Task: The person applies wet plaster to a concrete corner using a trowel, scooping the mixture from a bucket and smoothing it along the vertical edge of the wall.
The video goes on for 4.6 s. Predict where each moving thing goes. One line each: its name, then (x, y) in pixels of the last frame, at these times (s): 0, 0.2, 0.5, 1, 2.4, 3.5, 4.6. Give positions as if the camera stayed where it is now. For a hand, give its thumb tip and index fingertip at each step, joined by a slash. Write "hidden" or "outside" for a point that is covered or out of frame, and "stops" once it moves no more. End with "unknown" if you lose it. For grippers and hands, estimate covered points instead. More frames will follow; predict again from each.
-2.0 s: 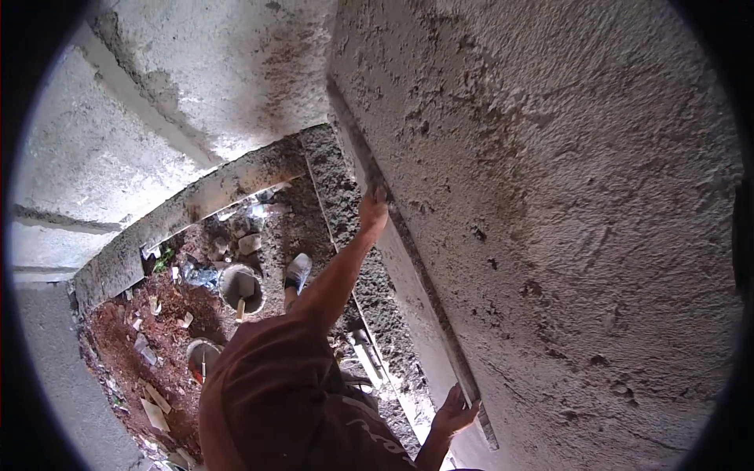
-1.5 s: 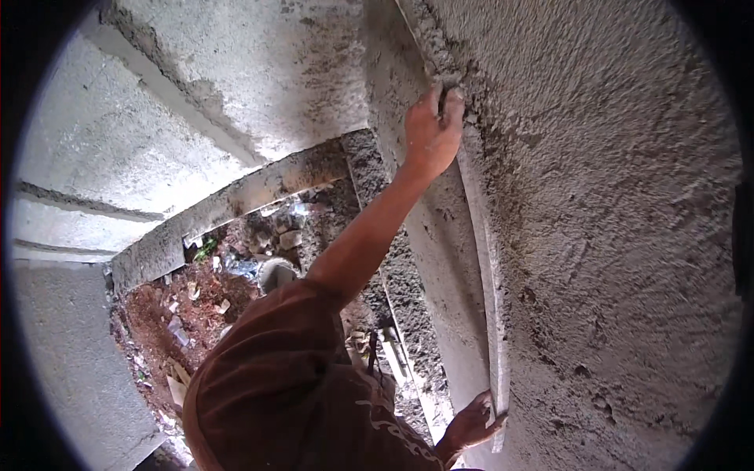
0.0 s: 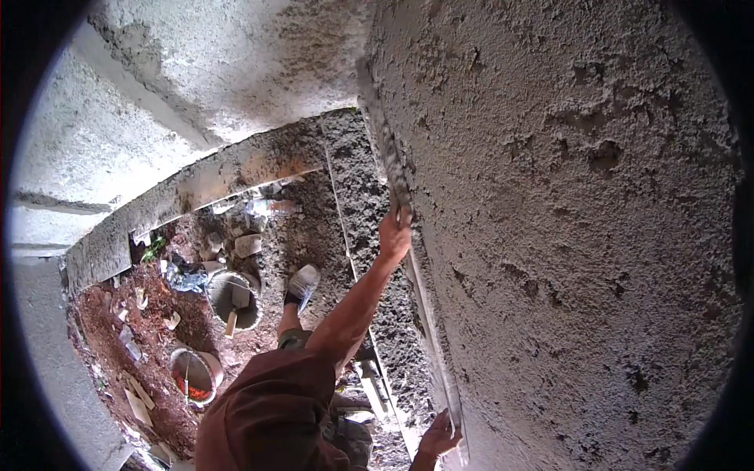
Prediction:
long aluminum screed bar: (417, 271) (405, 266) (413, 253) (477, 246) outside outside (424, 459)
left hand: (404, 203)/(399, 195) (394, 207)/(392, 203) (396, 192)/(394, 183) (465, 143)/(455, 133) (362, 376)/(350, 365) (207, 327)/(202, 314) (212, 389)/(205, 385)
right hand: (461, 425)/(450, 410) (442, 414)/(448, 405) (463, 428)/(459, 412) outside/(499, 454) unknown

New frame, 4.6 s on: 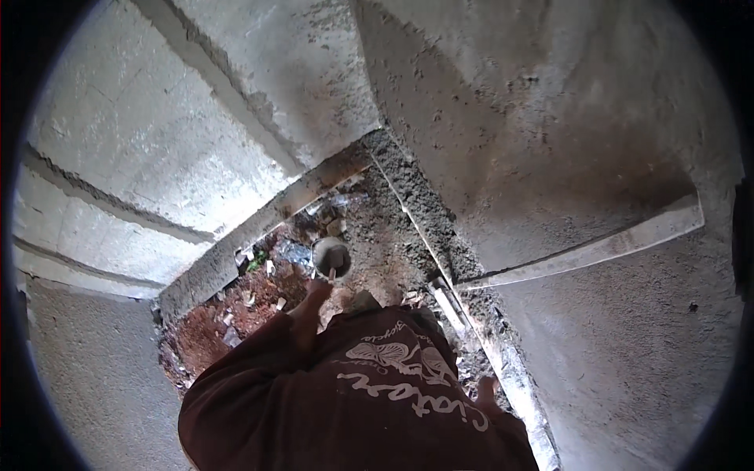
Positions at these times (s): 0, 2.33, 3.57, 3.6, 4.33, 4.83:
gray plaster bucket: (332, 258) (347, 254) (354, 217) stops
wooden-handled trowel: (333, 267) (333, 267) (374, 219) (375, 219) (375, 222) hidden
left hand: (332, 279)/(326, 280) (337, 255)/(335, 257) (354, 211)/(349, 210) (354, 211)/(350, 210) (358, 211)/(356, 207) (355, 216)/(356, 209)
right hand: (481, 372)/(481, 376) (372, 249)/(375, 250) (384, 221)/(391, 216) (386, 221)/(392, 217) (387, 224)/(386, 219) (385, 237)/(384, 238)

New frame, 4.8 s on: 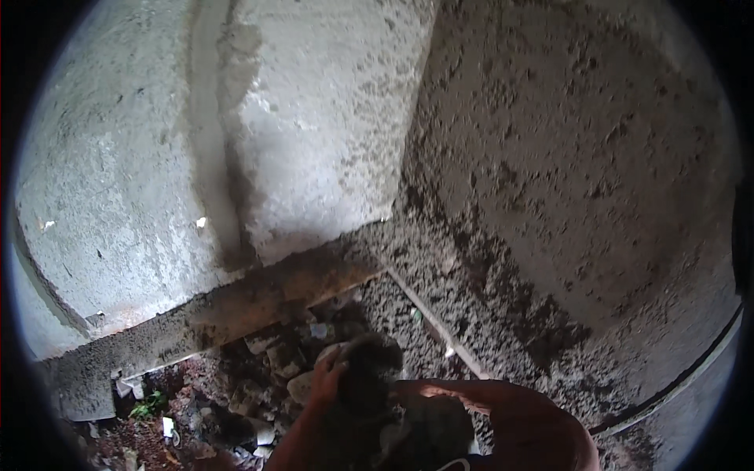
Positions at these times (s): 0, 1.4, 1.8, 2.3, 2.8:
gray plaster bucket: (366, 377) (367, 370) (342, 370) (353, 379) (367, 358)
wooden-handled trowel: hidden hidden (357, 385) (321, 345) (416, 209)
left hand: (346, 362)/(342, 346) (349, 352)/(343, 345) (309, 348)/(306, 347) (316, 356)/(308, 350) (335, 343)/(324, 343)
right hand: (394, 398)/(388, 399) (376, 409)/(385, 405) (381, 405)/(383, 404) (369, 363)/(368, 349) (436, 231)/(432, 240)

